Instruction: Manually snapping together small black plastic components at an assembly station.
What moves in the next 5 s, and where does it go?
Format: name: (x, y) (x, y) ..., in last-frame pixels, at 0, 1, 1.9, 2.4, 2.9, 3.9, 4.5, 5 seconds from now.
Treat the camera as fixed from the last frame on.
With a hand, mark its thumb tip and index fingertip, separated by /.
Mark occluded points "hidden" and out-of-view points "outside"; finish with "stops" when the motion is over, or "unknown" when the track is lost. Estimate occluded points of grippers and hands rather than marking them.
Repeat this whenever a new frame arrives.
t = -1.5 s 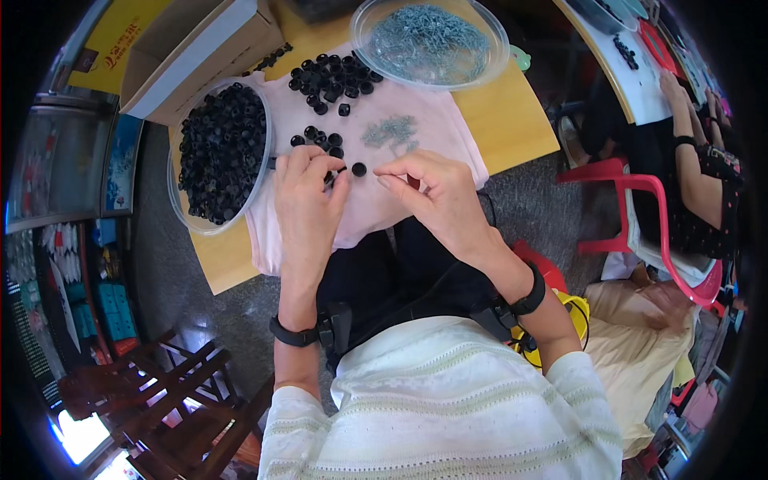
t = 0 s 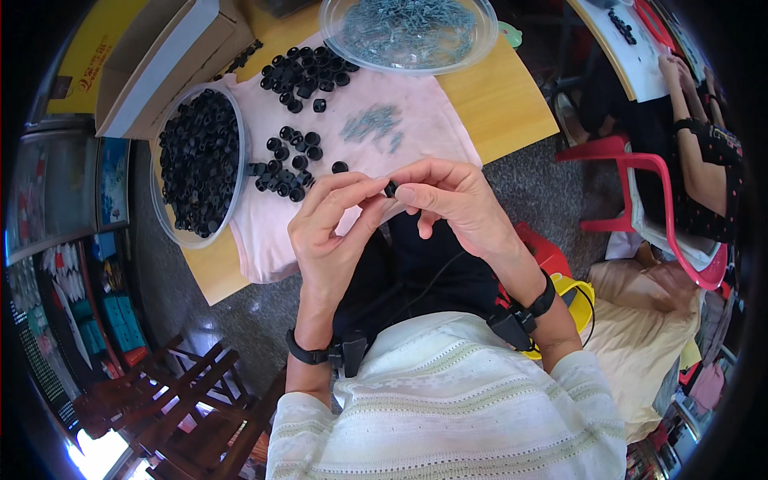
black plastic insert: (390, 188) (414, 160) (405, 191) (410, 196) (403, 198) (414, 200) (410, 201) (390, 203)
round black plastic cap: (340, 168) (340, 168) (340, 168) (340, 168) (340, 168) (382, 207) (378, 216) (358, 208)
small metal spring: hidden hidden hidden (394, 200) (389, 202) (397, 202) (392, 199) (377, 206)
left hand: (378, 203)/(378, 179) (371, 163)/(368, 154) (386, 205)/(388, 193) (389, 208)/(384, 192) (380, 213)/(378, 193) (381, 223)/(375, 189) (380, 233)/(371, 200) (351, 219)/(346, 193)
right hand: (408, 187)/(391, 180) (435, 162)/(412, 155) (418, 195)/(403, 182) (427, 201)/(411, 187) (415, 204)/(405, 192) (423, 213)/(414, 184) (424, 213)/(416, 190) (403, 219)/(400, 196)

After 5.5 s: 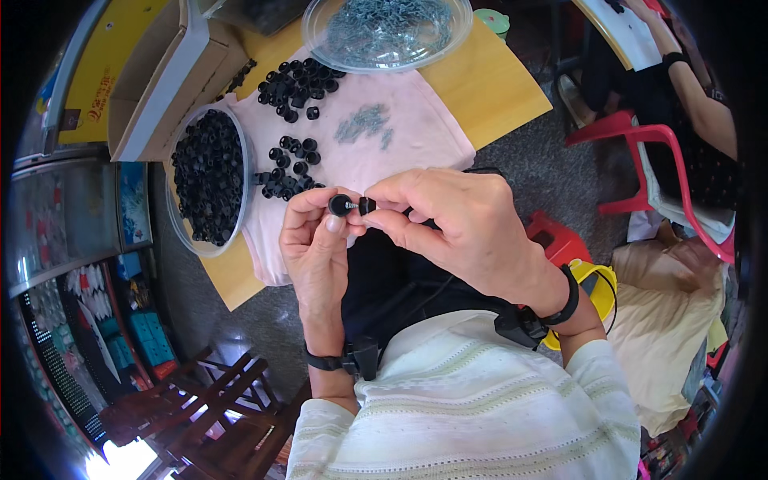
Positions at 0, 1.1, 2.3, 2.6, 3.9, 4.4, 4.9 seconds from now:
black plastic insert: (367, 206) (368, 202) (376, 200) (372, 202) (378, 196) (378, 184) (378, 179)
round black plastic cap: (341, 205) (352, 203) (362, 201) (359, 202) (369, 196) (369, 186) (370, 181)
left hand: (335, 216)/(328, 192) (346, 217)/(333, 191) (362, 218)/(346, 194) (360, 219)/(347, 195) (367, 213)/(362, 194) (369, 203)/(361, 186) (373, 197)/(363, 186)
right hand: (381, 224)/(395, 205) (381, 220)/(390, 200) (389, 209)/(378, 185) (387, 210)/(379, 186) (392, 206)/(385, 181) (392, 203)/(378, 170) (389, 194)/(379, 162)

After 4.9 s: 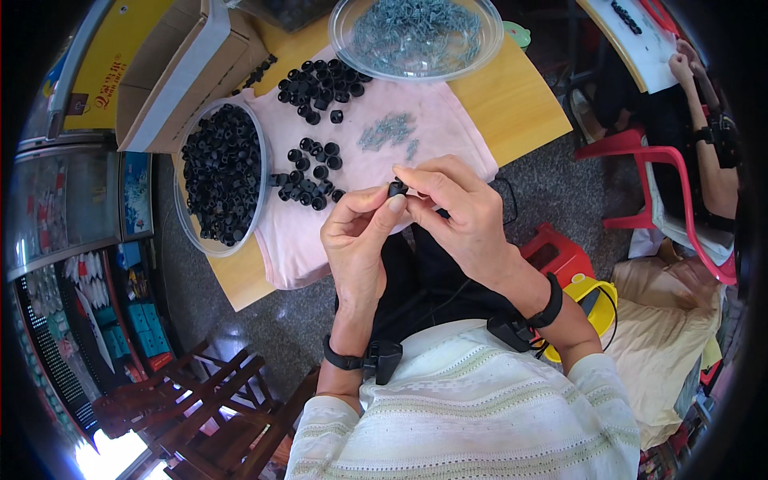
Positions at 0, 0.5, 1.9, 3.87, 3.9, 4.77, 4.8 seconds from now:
black plastic insert: hidden hidden hidden (421, 180) (424, 178) (428, 160) (425, 159)
left hand: (395, 206)/(385, 193) (395, 192)/(386, 183) (321, 165)/(318, 153) (410, 186)/(410, 180) (411, 184)/(411, 178) (388, 164)/(386, 159) (387, 165)/(385, 160)
right hand: (410, 203)/(405, 171) (413, 196)/(408, 167) (426, 176)/(413, 157) (432, 193)/(434, 174) (433, 190)/(436, 172) (433, 172)/(435, 159) (431, 172)/(432, 157)

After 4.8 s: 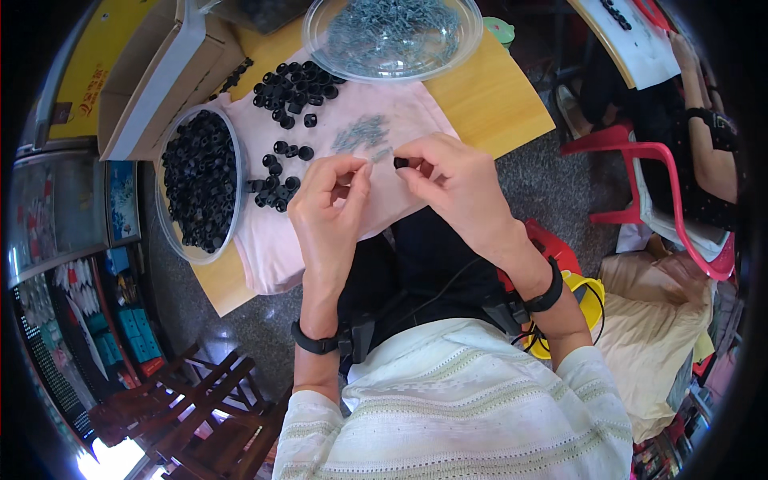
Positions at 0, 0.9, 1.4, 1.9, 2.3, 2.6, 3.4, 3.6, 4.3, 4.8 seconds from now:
black plastic insert: (401, 162) (386, 172) (380, 180) (384, 190) (385, 195) (388, 191) (377, 195) (380, 209) (386, 217) (382, 207)
round black plastic cap: (318, 176) (318, 176) (318, 176) (318, 176) (318, 176) (318, 176) (343, 183) (352, 196) (353, 210) (352, 211)
small metal spring: hidden hidden (370, 184) (372, 192) (377, 193) (380, 195) (371, 209) (368, 214) (371, 217) (369, 211)
left hand: (362, 170)/(360, 164) (333, 184)/(336, 172) (363, 200)/(358, 186) (368, 204)/(361, 185) (365, 204)/(364, 192) (369, 203)/(368, 192) (347, 196)/(333, 184) (362, 212)/(346, 192) (352, 225)/(340, 195) (346, 223)/(340, 200)
right hand: (407, 175)/(408, 161) (408, 176)/(382, 165) (399, 181)/(378, 171) (394, 201)/(381, 185) (397, 206)/(388, 187) (396, 200)/(388, 184) (385, 204)/(376, 180) (387, 222)/(376, 198) (395, 229)/(384, 202) (391, 218)/(381, 200)

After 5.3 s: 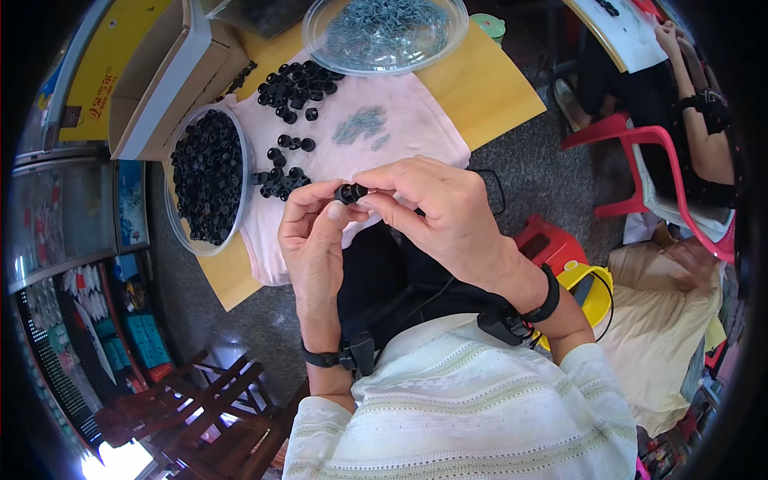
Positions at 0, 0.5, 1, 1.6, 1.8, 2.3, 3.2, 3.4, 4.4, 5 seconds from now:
black plastic insert: (359, 191) (363, 189) (362, 192) (368, 191) (372, 191) (377, 188) (381, 177) (379, 177) hidden hidden
round black plastic cap: (344, 193) (344, 193) (349, 193) (360, 191) (363, 191) (370, 188) (373, 179) (372, 178) hidden hidden
left hand: (335, 208)/(332, 185) (329, 206)/(331, 181) (335, 204)/(333, 181) (352, 203)/(346, 180) (355, 205)/(349, 184) (367, 205)/(359, 186) (372, 197)/(361, 183) (372, 193)/(362, 187) (297, 193)/(294, 174) (307, 194)/(300, 178)
right hand: (373, 200)/(372, 184) (378, 200)/(378, 183) (375, 202)/(376, 183) (385, 201)/(375, 177) (388, 200)/(378, 175) (393, 197)/(380, 171) (390, 193)/(378, 158) (390, 189)/(378, 158) outside (359, 170)/(349, 152)

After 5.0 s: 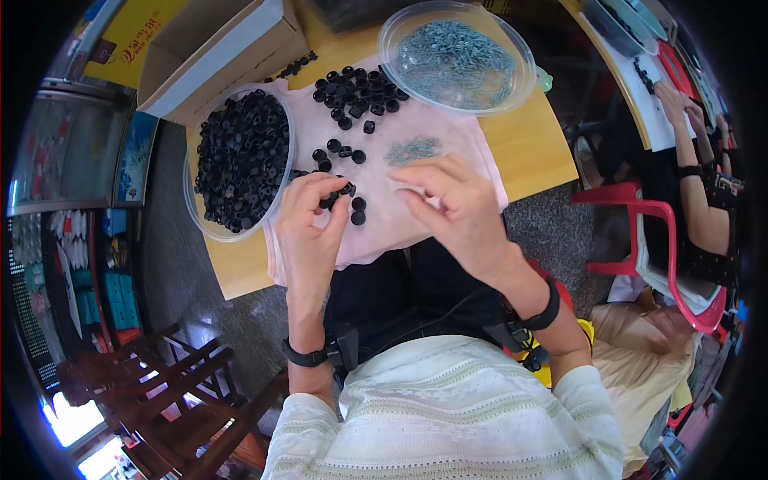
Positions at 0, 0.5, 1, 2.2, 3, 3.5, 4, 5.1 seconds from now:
black plastic insert: hidden (404, 198) (437, 202) (437, 217) (444, 200) (452, 200) (451, 213) (441, 219)
round black plastic cap: hidden (396, 203) (408, 200) hidden (413, 200) stops
left hand: (343, 203)/(341, 186) (394, 211)/(390, 187) (406, 210)/(405, 189) (423, 214)/(426, 204) (408, 181)/(405, 173) (424, 211)/(427, 199) (422, 227)/(436, 218) (422, 225)/(422, 208)
right hand: (408, 195)/(403, 176) (413, 206)/(407, 193) (440, 212)/(439, 191) (450, 221)/(436, 208) (453, 207)/(455, 204) (463, 205)/(450, 190) (466, 216)/(449, 206) (450, 230)/(446, 213)

